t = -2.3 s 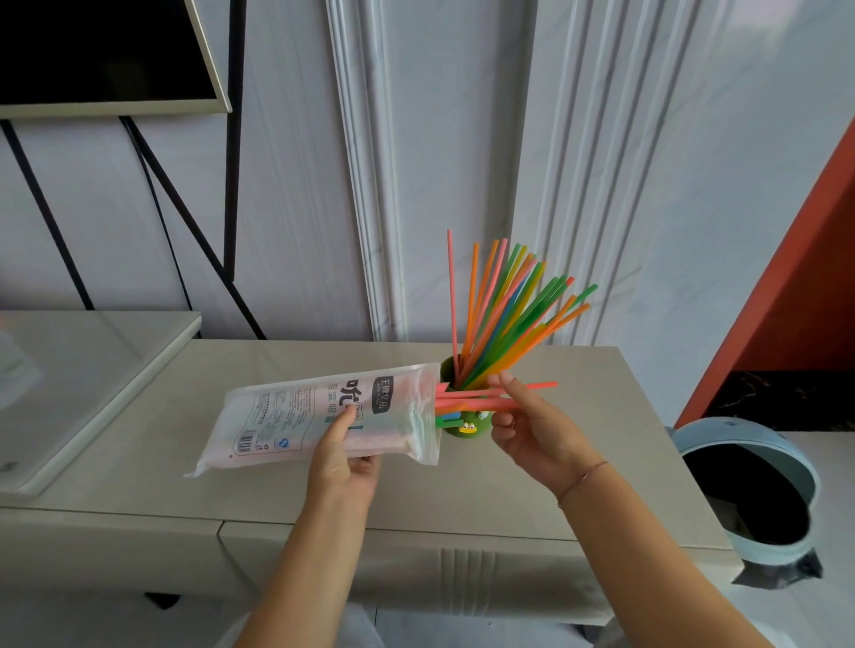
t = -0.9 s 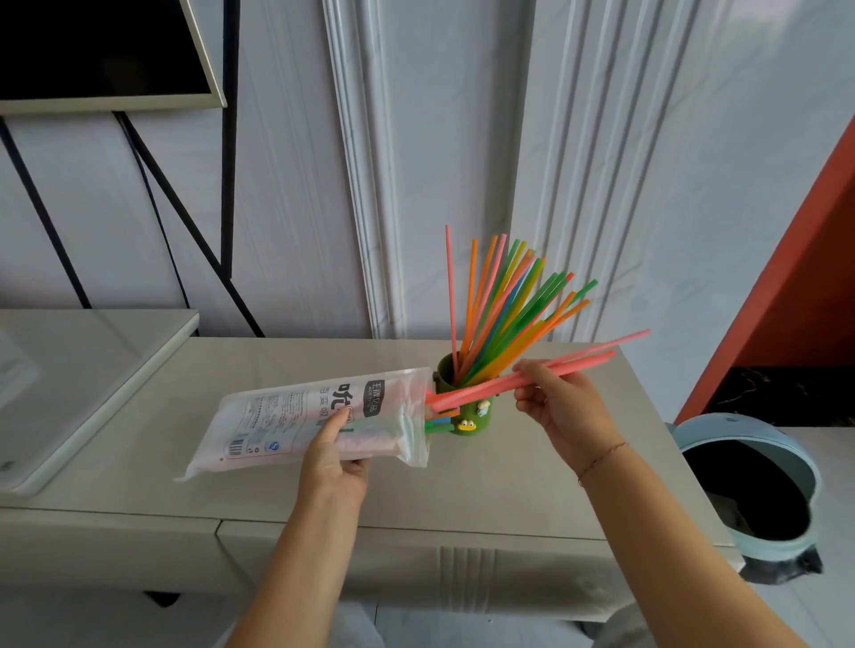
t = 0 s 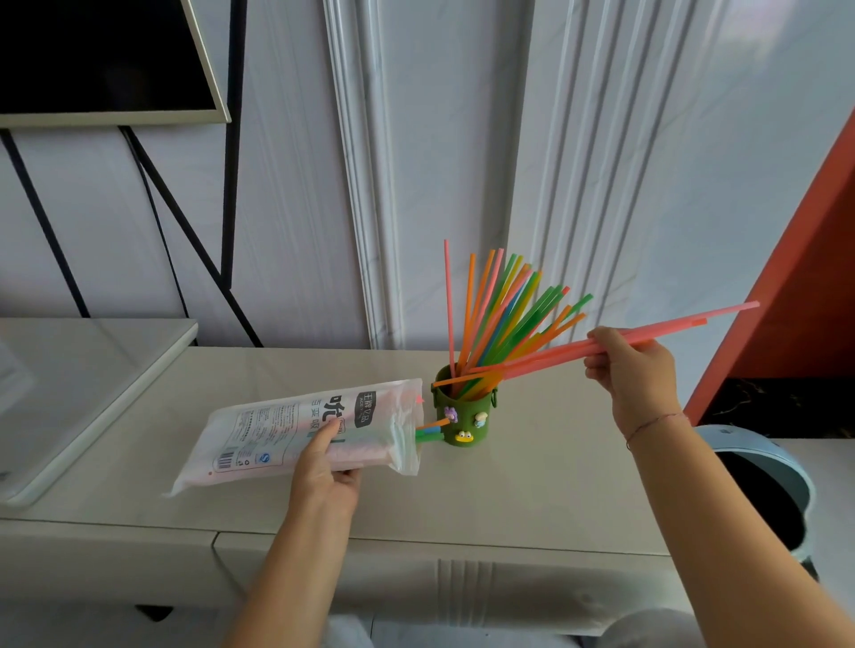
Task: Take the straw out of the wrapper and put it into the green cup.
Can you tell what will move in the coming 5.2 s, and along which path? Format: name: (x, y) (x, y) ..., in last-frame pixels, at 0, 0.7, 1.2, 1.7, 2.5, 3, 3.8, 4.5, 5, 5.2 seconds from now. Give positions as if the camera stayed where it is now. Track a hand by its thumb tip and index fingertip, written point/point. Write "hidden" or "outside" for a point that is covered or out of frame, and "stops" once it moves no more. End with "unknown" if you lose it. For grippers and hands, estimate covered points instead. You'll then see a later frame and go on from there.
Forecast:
white plastic straw wrapper: (302, 436) (305, 427) (310, 430) (313, 434) (314, 424) (299, 431) (320, 430) (308, 433) (314, 430) (317, 431)
bunch of pink straws: (581, 349) (615, 324) (533, 320) (505, 341) (508, 340) (508, 340) (508, 340) hidden hidden hidden
bunch of green, blue and orange straws: (429, 432) (429, 432) (429, 432) (429, 432) (446, 425) (463, 414) (522, 400) (590, 354) (522, 345) (521, 342)
right hand: (596, 330)/(593, 332) (608, 314)/(602, 313) (519, 322)/(517, 336) (505, 347)/(520, 345) (458, 421)/(455, 421) (508, 397)/(501, 400) (473, 399)/(467, 403) (557, 346)/(555, 354) (493, 367)/(493, 388) (492, 370)/(492, 383)

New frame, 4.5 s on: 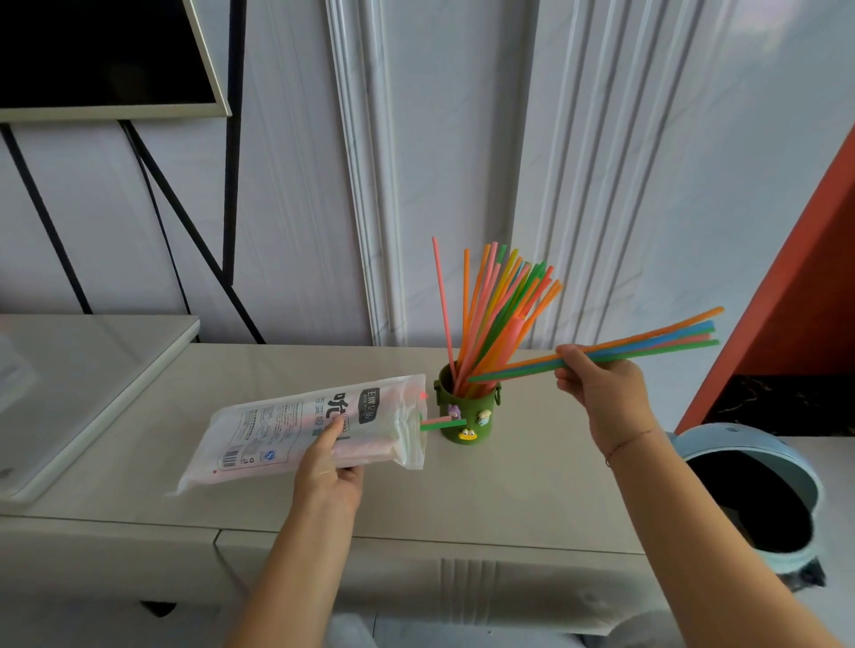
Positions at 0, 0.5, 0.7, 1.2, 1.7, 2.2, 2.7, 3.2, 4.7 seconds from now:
white plastic straw wrapper: (310, 430) (316, 427) (319, 428) (317, 429) (316, 410) (329, 376) (307, 429) (324, 433) (329, 431)
bunch of green, blue and orange straws: (597, 351) (527, 341) stops
bunch of green and pink straws: hidden hidden hidden hidden (461, 440) (476, 448) (455, 426) (457, 420) (523, 403)
left hand: (352, 411)/(331, 415) (357, 409)/(337, 409) (359, 410)/(338, 408) (359, 411)/(336, 411) (370, 402)/(345, 392) (381, 388)/(355, 361) (346, 413)/(329, 410) (361, 419)/(346, 420) (365, 423)/(346, 419)
right hand: (562, 344)/(560, 351) (497, 364)/(497, 386) (495, 367)/(496, 381) (499, 365)/(503, 375) (451, 417)/(446, 421) (471, 409)/(456, 425) (477, 408)/(472, 416) (473, 399)/(473, 401) (493, 391)/(483, 394)

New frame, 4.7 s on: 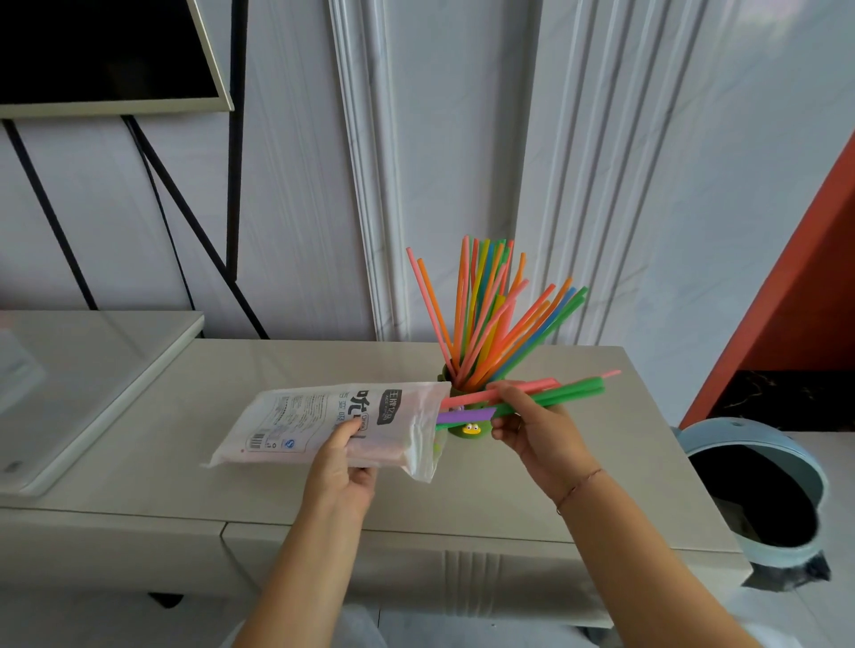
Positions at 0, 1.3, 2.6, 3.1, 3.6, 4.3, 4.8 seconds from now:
white plastic straw wrapper: (334, 425) (306, 441) (310, 445) (307, 397) (325, 359) (327, 428) (306, 438)
bunch of green and pink straws: (528, 397) (520, 347) (511, 364) (521, 364) stops
bunch of purple, green, yellow and red straws: hidden (440, 412) (440, 412) (469, 468) (468, 475) (469, 426) (478, 415)
left hand: (369, 417)/(350, 413) (345, 425)/(334, 423) (351, 432)/(339, 430) (369, 407)/(335, 391) (379, 387)/(357, 371) (364, 414)/(349, 413) (349, 425)/(331, 424)
right hand: (497, 386)/(487, 388) (507, 356)/(503, 369) (485, 382)/(511, 379) (481, 434)/(458, 432) (452, 452)/(447, 450) (464, 415)/(464, 422) (509, 394)/(504, 403)

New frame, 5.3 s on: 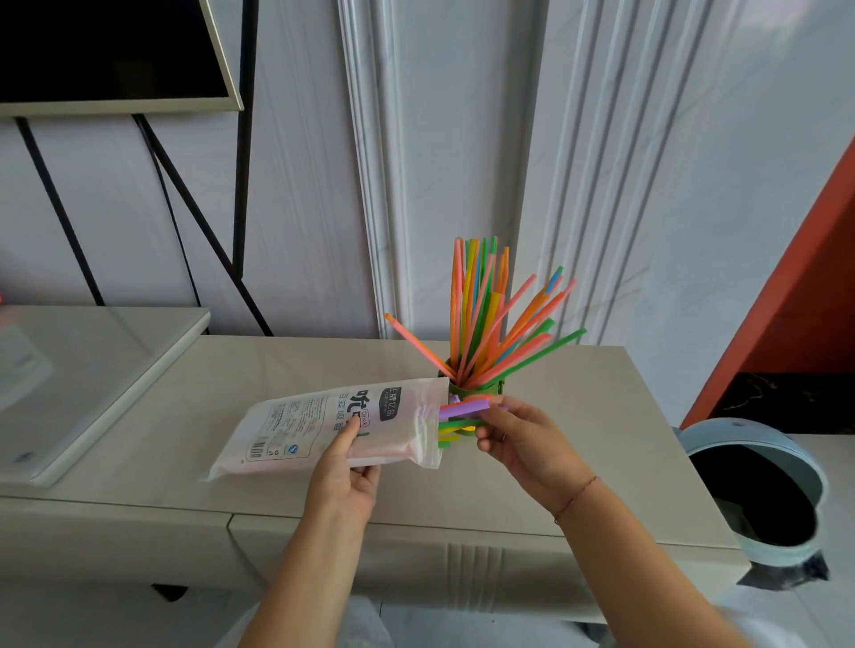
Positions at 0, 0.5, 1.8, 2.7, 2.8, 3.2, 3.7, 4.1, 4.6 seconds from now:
white plastic straw wrapper: (334, 428) (344, 431) (330, 433) (308, 436) (307, 435) (310, 435) (316, 433) stops
bunch of purple, green, yellow and red straws: (465, 414) (467, 417) (502, 402) (567, 355) (579, 350) (558, 336) (520, 340) stops
left hand: (367, 416)/(350, 413) (374, 422)/(363, 420) (370, 422)/(357, 422) (347, 418)/(334, 420) (347, 418)/(334, 419) (349, 419)/(334, 420) (357, 423)/(343, 419) stops
right hand: (478, 408)/(465, 403) (470, 421)/(461, 406) (470, 406)/(459, 396) (564, 344)/(560, 343) (575, 337)/(573, 337) (538, 328)/(540, 329) (494, 364)/(497, 375) (479, 368)/(489, 385) (492, 371)/(499, 377)

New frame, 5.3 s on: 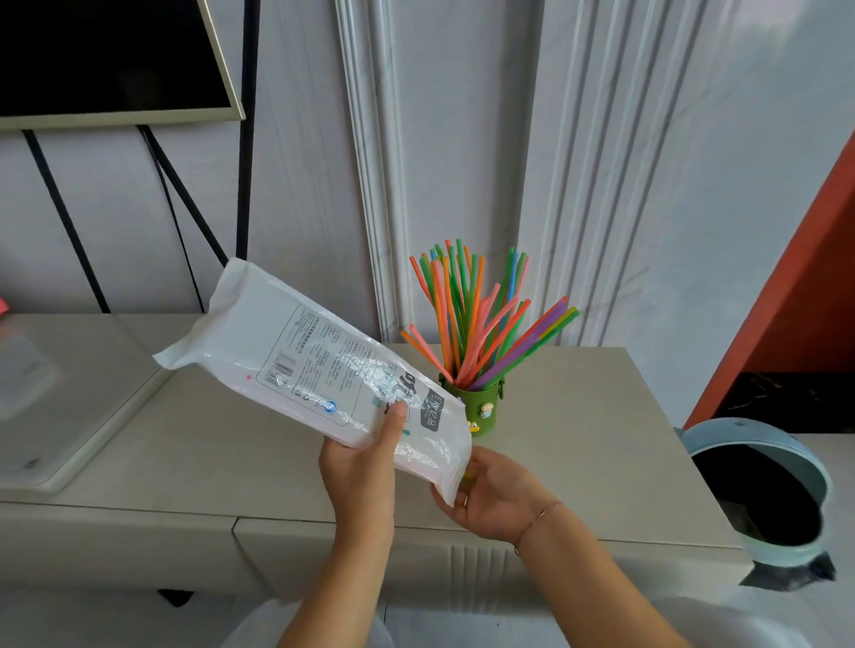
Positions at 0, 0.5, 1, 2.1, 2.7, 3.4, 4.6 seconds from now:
white plastic straw wrapper: (323, 367) (304, 400) (311, 431) (332, 435) (322, 436) (324, 435) (318, 445)
bunch of yellow, green and pink straws: hidden (456, 459) (456, 457) (488, 428) (478, 423) (510, 413) (579, 349)
left hand: (397, 405)/(366, 384) (333, 399)/(324, 397) (330, 420)/(336, 426) (359, 426)/(349, 427) (356, 423)/(345, 427) (357, 420)/(349, 425) (357, 433)/(343, 433)
right hand: (442, 454)/(430, 454) (463, 441)/(461, 440) (457, 439)/(450, 445) (526, 399)/(494, 408) (464, 437)/(453, 418) (515, 400)/(509, 407) (551, 345)/(549, 354)

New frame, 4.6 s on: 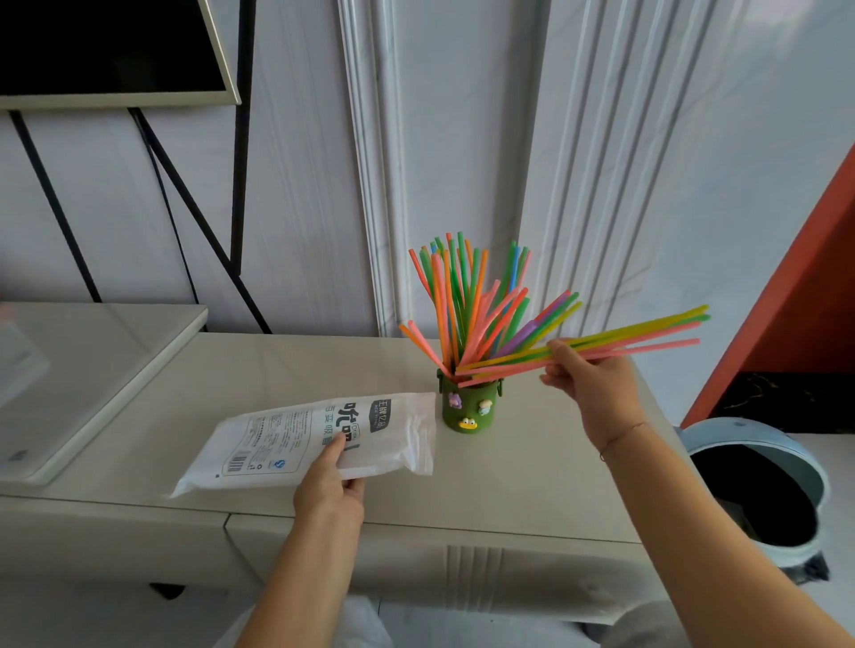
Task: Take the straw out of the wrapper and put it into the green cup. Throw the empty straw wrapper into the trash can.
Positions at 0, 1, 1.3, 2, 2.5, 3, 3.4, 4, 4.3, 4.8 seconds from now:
white plastic straw wrapper: (313, 441) (325, 429) (333, 432) (395, 484) (428, 529) (450, 566) (466, 568) (489, 618) (513, 581) (717, 513)
bunch of yellow, green and pink straws: (583, 347) (525, 338) stops
left hand: (353, 429)/(339, 429) (330, 423)/(337, 422) (331, 431)/(337, 423) (398, 480)/(398, 471) (388, 552)/(399, 547) (409, 562)/(413, 562) (412, 484)/(424, 507) (422, 550)/(446, 542) (483, 597)/(479, 574) (664, 496)/(674, 508)
right hand: (553, 342)/(550, 351) (486, 367)/(491, 377) (503, 376)/(499, 381) (434, 470)/(428, 482) (457, 475)/(443, 503) (481, 503)/(463, 513) (478, 552)/(460, 554) (547, 540)/(518, 547) (588, 494)/(550, 477) (760, 525)/(734, 522)

